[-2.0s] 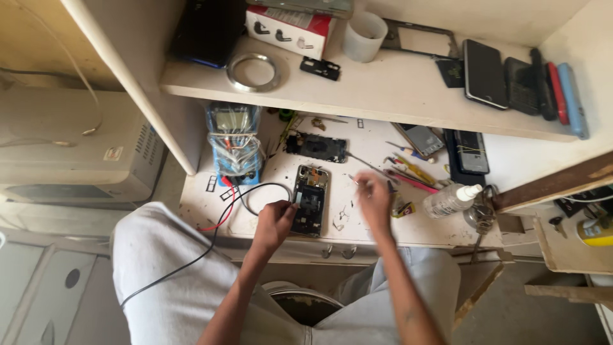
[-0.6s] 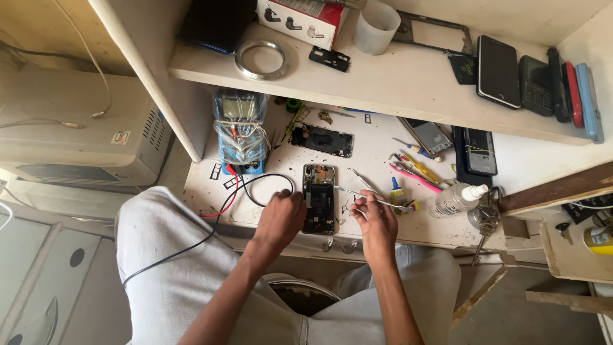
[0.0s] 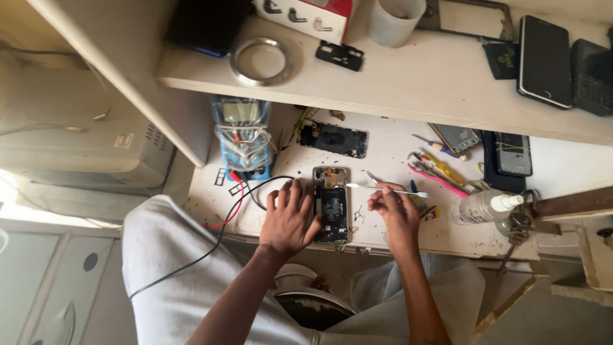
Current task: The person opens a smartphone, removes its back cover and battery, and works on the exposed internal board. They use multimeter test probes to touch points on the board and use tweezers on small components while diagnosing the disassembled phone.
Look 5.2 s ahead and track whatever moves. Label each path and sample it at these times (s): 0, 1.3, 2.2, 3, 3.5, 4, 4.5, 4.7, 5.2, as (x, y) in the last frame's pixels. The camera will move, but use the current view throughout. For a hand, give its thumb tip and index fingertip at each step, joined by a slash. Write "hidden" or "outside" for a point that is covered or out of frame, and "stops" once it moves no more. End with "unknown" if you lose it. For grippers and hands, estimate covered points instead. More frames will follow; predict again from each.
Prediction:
double-ended metal pry tool: (387, 190) (384, 191) (380, 190) (380, 186) (378, 186) (368, 185) (390, 177) (369, 182) (367, 183)
right hand: (387, 190)/(378, 187) (378, 191)/(369, 188) (384, 189)/(373, 190) (378, 186)/(369, 186) (378, 187)/(369, 187) (379, 183)/(371, 185) (381, 180)/(374, 180) (363, 181)/(356, 183) (365, 183)/(357, 182)

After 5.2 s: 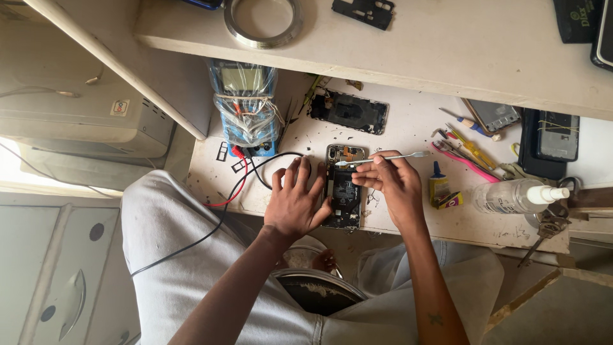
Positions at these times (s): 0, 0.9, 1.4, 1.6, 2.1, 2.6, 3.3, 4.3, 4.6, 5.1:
opened smartphone with exposed board and battery: (345, 187) (343, 187) (342, 186) (344, 186) (345, 184) (347, 175) stops
double-ended metal pry tool: (382, 159) (379, 155) (372, 157) (377, 157) (409, 172) (369, 190) (408, 184) (401, 179) stops
left hand: (330, 200)/(319, 164) (330, 200)/(318, 164) (328, 200)/(318, 164) (326, 198)/(318, 162) (327, 193)/(320, 159) (337, 187)/(332, 150) (329, 181)/(326, 154) (325, 182)/(326, 153) (329, 184)/(325, 156) (331, 188)/(325, 154)
right hand: (380, 158)/(371, 157) (380, 154)/(371, 157) (371, 158)/(362, 163) (379, 156)/(371, 159) (410, 172)/(405, 164) (358, 190)/(368, 175) (416, 174)/(422, 152) (365, 169)/(368, 154) (358, 170)/(362, 155) (360, 171)/(369, 160)

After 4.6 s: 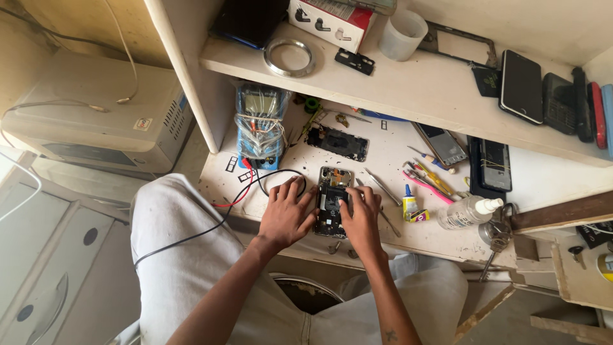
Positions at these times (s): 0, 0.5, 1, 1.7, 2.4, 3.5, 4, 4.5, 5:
double-ended metal pry tool: (381, 211) (381, 211) (381, 211) (381, 211) (381, 211) (381, 211) (381, 211) (380, 207) (391, 230)
left hand: (316, 212)/(314, 187) (318, 215)/(313, 184) (318, 216)/(316, 184) (317, 226)/(316, 184) (326, 229)/(314, 186) (331, 229)/(314, 188) (345, 230)/(312, 189) (342, 233)/(311, 187) (338, 234)/(311, 185)
right hand: (342, 202)/(346, 189) (343, 203)/(352, 193) (364, 198)/(359, 194) (345, 220)/(351, 208) (342, 215)/(351, 210) (348, 210)/(353, 216) (352, 212)/(347, 211) (380, 206)/(382, 202) (380, 225)/(382, 223)

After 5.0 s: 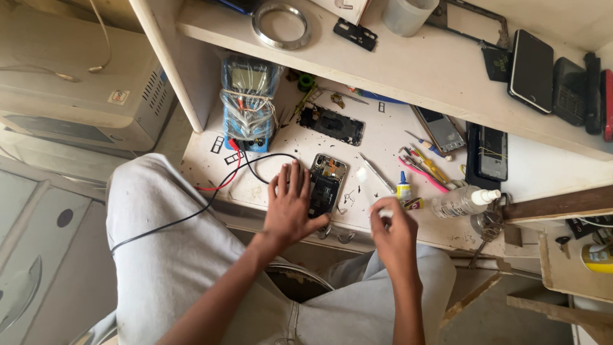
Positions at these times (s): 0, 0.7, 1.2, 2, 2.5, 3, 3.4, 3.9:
double-ended metal pry tool: (383, 217) (361, 226) (350, 188) (361, 204) (367, 214) (372, 217) (391, 189) (378, 185)
left hand: (329, 218)/(303, 168) (325, 227)/(306, 170) (325, 228)/(308, 170) (320, 231)/(320, 187) (326, 231)/(309, 172) (322, 233)/(303, 172) stops
right hand: (371, 211)/(374, 208) (355, 228)/(352, 223) (355, 208)/(348, 209) (292, 191)/(296, 191) (361, 219)/(357, 216) (369, 222)/(365, 213) (389, 199)/(380, 189) (367, 191)/(360, 189)

